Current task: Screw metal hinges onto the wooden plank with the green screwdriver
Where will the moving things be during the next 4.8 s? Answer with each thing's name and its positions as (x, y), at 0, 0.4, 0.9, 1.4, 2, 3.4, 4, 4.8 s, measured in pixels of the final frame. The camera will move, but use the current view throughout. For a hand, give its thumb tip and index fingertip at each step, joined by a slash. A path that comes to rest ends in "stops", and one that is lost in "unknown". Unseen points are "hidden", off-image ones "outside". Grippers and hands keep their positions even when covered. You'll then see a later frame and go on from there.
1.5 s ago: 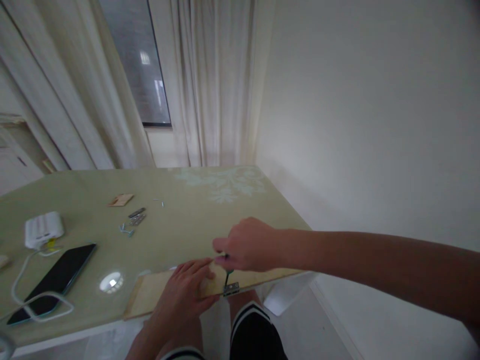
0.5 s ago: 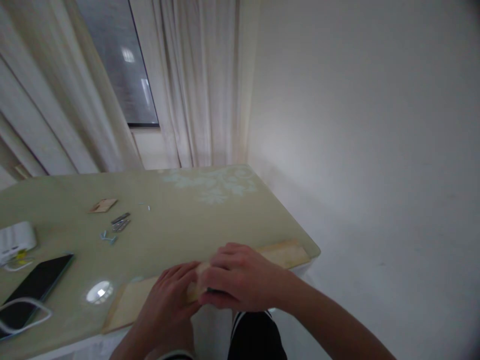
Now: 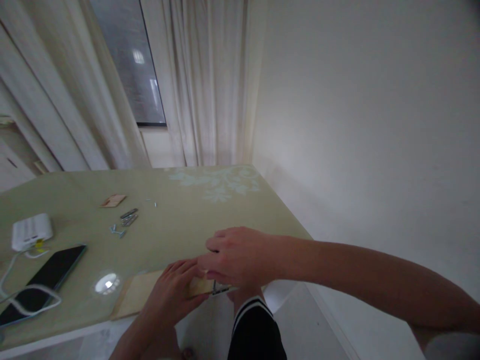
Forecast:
green-handled screwdriver: (215, 278) (212, 267) (215, 277) (214, 272) (220, 269) (217, 264) (216, 269) (220, 264)
right hand: (205, 274)/(209, 264) (207, 284)/(202, 276) (207, 276)/(205, 265) (207, 277)/(202, 265) (205, 264)/(216, 252) (204, 266)/(217, 257) (207, 261)/(210, 256) (209, 258)/(216, 249)

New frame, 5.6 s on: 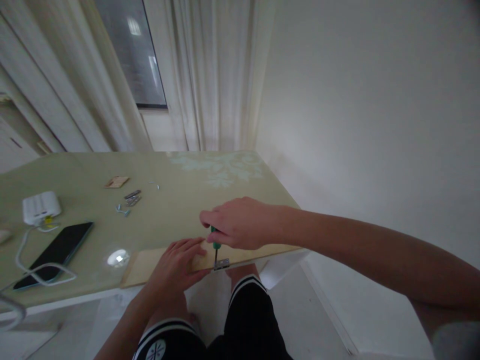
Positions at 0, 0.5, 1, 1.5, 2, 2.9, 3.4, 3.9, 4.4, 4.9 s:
left hand: (205, 267)/(204, 255) (205, 267)/(205, 254) (205, 268)/(204, 255) (205, 268)/(204, 255) (204, 268)/(204, 255) (205, 268)/(203, 254) (205, 268)/(204, 255) (205, 267)/(204, 254) (204, 268)/(203, 256) (216, 267)/(212, 263)
right hand: (205, 239)/(210, 229) (200, 237)/(211, 228) (199, 233)/(217, 225) (200, 229)/(216, 217) (199, 233)/(213, 227) (202, 236)/(210, 229) (202, 235)/(203, 227) (205, 238)/(208, 228) (206, 244)/(197, 240) (200, 243)/(198, 231)

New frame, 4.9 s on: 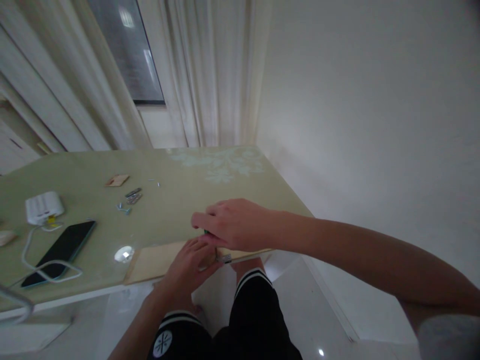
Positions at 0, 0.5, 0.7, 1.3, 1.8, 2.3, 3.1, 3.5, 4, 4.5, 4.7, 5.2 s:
right hand: (200, 240)/(198, 229) (202, 241)/(200, 233) (200, 234)/(210, 224) (202, 232)/(210, 223) (204, 229)/(203, 221) (203, 242)/(202, 235) (200, 244)/(194, 237) (200, 240)/(190, 235) (200, 235)/(200, 225) (196, 233)/(204, 223) (198, 237)/(198, 229) (202, 234)/(198, 228)

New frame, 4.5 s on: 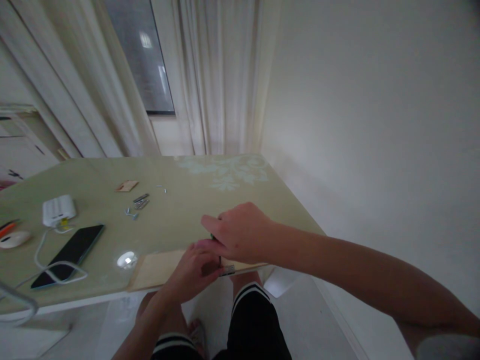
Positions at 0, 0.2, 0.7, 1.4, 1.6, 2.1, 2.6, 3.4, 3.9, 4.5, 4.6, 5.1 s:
right hand: (202, 241)/(209, 230) (204, 245)/(203, 236) (207, 242)/(203, 236) (200, 237)/(217, 225) (206, 246)/(200, 239) (203, 251)/(205, 238) (204, 237)/(213, 223) (203, 249)/(211, 234) (206, 235)/(219, 226) (209, 247)/(207, 238) (207, 259)/(200, 249) (207, 250)/(201, 240)

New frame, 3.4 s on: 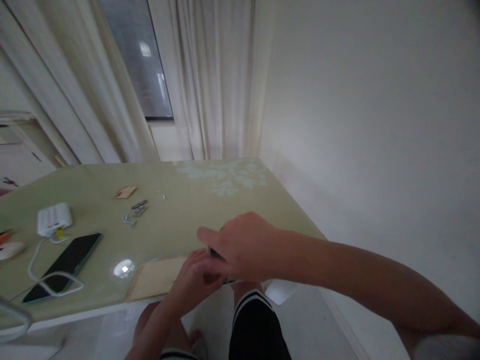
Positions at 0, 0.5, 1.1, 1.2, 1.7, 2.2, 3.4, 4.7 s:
right hand: (203, 259)/(211, 243) (206, 244)/(218, 234) (209, 257)/(207, 247) (207, 270)/(200, 259) (206, 260)/(201, 249) (205, 266)/(201, 253) (203, 265)/(202, 246) (201, 245)/(217, 229)

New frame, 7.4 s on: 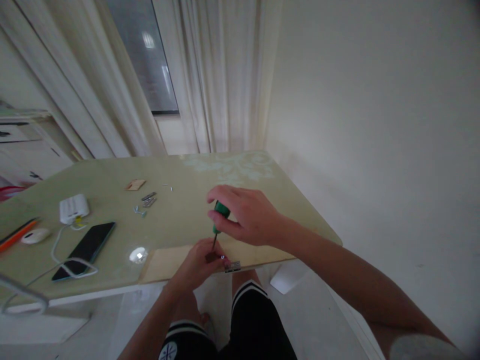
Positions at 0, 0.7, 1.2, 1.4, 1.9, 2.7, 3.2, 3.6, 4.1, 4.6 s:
green-handled screwdriver: (219, 220) (232, 208) (233, 204) (234, 206) (235, 204) (261, 240) (251, 243) (240, 242) (239, 237) (234, 237)
small metal screw: hidden (220, 243) (183, 214) (167, 209) hidden hidden hidden hidden hidden hidden
right hand: (211, 213)/(210, 204) (241, 194)/(243, 199) (245, 192)/(246, 198) (245, 193)/(246, 198) (247, 192)/(248, 198) (262, 222)/(269, 225) (249, 230)/(254, 232) (229, 228)/(239, 230) (234, 214)/(237, 224) (227, 208)/(230, 222)

